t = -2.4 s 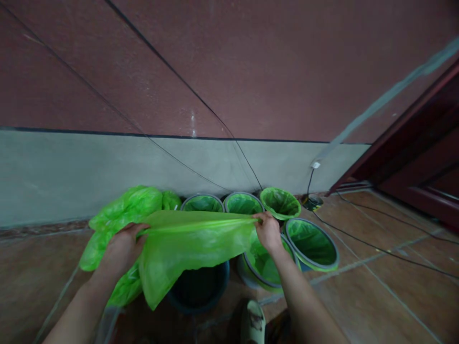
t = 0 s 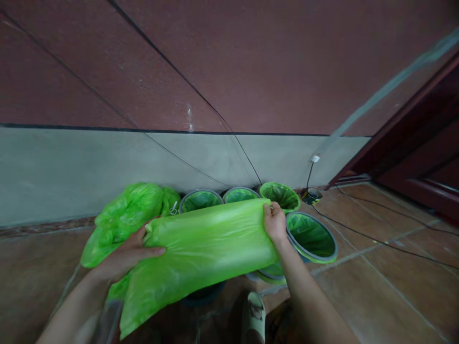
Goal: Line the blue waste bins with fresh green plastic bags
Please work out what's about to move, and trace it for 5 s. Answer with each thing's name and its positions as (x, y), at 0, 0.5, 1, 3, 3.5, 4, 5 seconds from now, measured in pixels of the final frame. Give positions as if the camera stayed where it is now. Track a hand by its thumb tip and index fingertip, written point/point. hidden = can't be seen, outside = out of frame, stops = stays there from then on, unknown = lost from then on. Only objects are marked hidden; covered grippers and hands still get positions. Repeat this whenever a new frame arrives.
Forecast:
green plastic bag: (201, 250) (205, 237) (198, 239) (187, 233) (188, 222) (195, 222) (175, 244)
left hand: (166, 248)/(167, 221) (156, 232)/(156, 229) (151, 225)/(149, 223) (149, 234)/(143, 232) (129, 224)/(126, 227) (143, 221)/(143, 221) (138, 233)/(139, 233)
right hand: (265, 203)/(264, 207) (259, 204)/(247, 214) (244, 235)/(241, 224) (248, 227)/(241, 223) (247, 218)/(247, 204) (257, 210)/(253, 208) (221, 266)/(217, 252)

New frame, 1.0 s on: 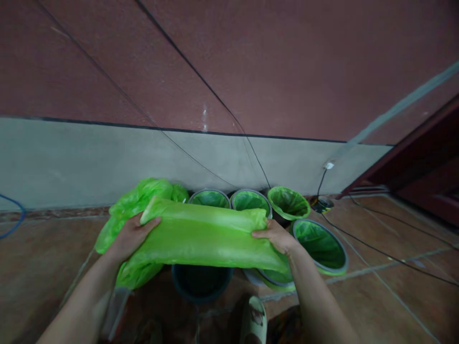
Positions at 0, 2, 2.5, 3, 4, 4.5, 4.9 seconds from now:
green plastic bag: (207, 237) (195, 230) (197, 219) (204, 220) (183, 240) (213, 273) (215, 270)
left hand: (163, 219)/(161, 217) (161, 228)/(155, 225) (143, 216)/(140, 219) (156, 214)/(155, 215) (150, 225)/(150, 226) (215, 276)/(215, 268) (206, 273)/(208, 268)
right hand: (252, 237)/(248, 226) (256, 229)/(248, 225) (255, 221)/(255, 207) (265, 213)/(262, 211) (226, 266)/(222, 251) (215, 256)/(216, 248) (219, 266)/(214, 258)

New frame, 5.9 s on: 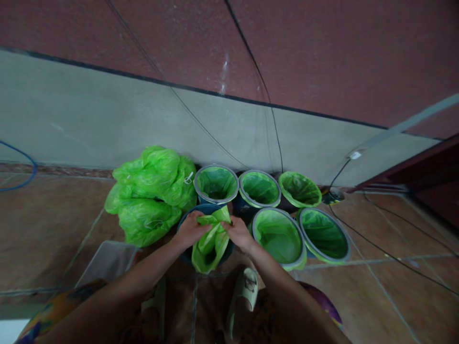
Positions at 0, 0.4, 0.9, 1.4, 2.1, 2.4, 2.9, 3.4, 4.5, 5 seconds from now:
green plastic bag: (212, 241) (215, 236) (208, 254) (208, 235) (208, 244) (207, 246) (207, 249) (208, 249) (208, 248) (215, 240)
left hand: (205, 227)/(204, 221) (187, 227)/(193, 217) (185, 231)/(192, 217) (174, 230)/(181, 220) (199, 213)/(203, 215) (194, 212)/(200, 211) (207, 216)/(209, 219) (207, 216)/(206, 219) (202, 216)/(205, 215) (195, 212)/(198, 211)
right hand: (221, 223)/(219, 225) (244, 229)/(245, 218) (206, 245)/(214, 242) (234, 214)/(228, 213) (224, 226)/(219, 219) (234, 219)/(229, 217) (222, 223)/(222, 220) (226, 216)/(222, 220) (221, 217)/(217, 216) (239, 210)/(233, 207)

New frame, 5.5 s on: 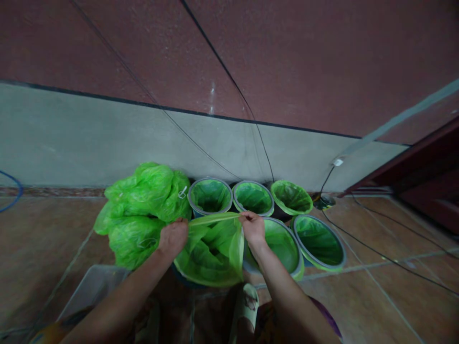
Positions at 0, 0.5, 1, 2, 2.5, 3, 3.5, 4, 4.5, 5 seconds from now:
green plastic bag: (212, 250) (211, 254) (210, 265) (208, 249) (210, 253) (216, 271) (203, 262) (209, 267) (209, 255) (212, 251)
left hand: (184, 226)/(185, 228) (182, 226)/(183, 228) (195, 234)/(198, 234) (173, 230)/(175, 234) (185, 225)/(184, 230) (196, 229)/(196, 233) (186, 222)/(184, 227) (203, 233)/(202, 238) (195, 232)/(197, 239) (201, 234)/(205, 238)
right hand: (241, 216)/(237, 215) (242, 231)/(242, 219) (215, 234)/(212, 231) (254, 227)/(253, 231) (219, 243)/(222, 219) unknown

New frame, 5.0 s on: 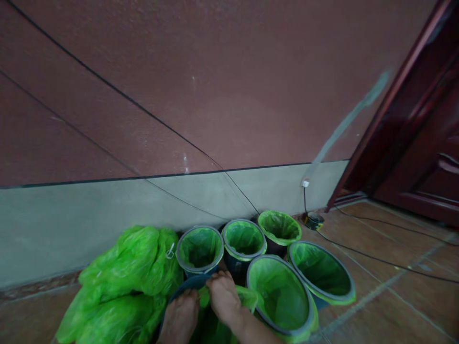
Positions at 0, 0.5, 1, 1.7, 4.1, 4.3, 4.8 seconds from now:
green plastic bag: (209, 320) (205, 320) (212, 326) (211, 330) outside outside outside
left hand: (193, 301)/(200, 305) (184, 305)/(196, 303) (196, 300)/(198, 299) unknown
right hand: (213, 289)/(206, 293) (213, 290)/(206, 294) (207, 295)/(203, 297) (208, 295)/(203, 298) (226, 295)/(221, 293) (224, 302)/(218, 300) (221, 305)/(217, 303)

